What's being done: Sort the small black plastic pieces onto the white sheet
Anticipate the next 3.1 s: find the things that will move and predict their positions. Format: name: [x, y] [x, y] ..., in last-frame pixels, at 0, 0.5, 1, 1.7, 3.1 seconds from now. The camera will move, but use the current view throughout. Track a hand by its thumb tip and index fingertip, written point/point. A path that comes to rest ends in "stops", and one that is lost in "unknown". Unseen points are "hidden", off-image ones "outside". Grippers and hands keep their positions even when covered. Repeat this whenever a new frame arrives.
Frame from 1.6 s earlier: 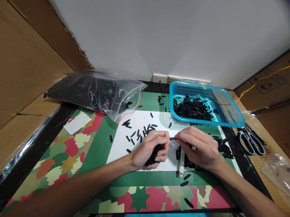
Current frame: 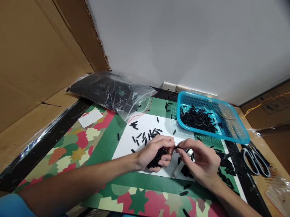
right hand: [181, 152]/[181, 149] [180, 149]/[181, 148] [179, 148]/[179, 146] [181, 147]/[179, 147] [204, 127]/[205, 119]

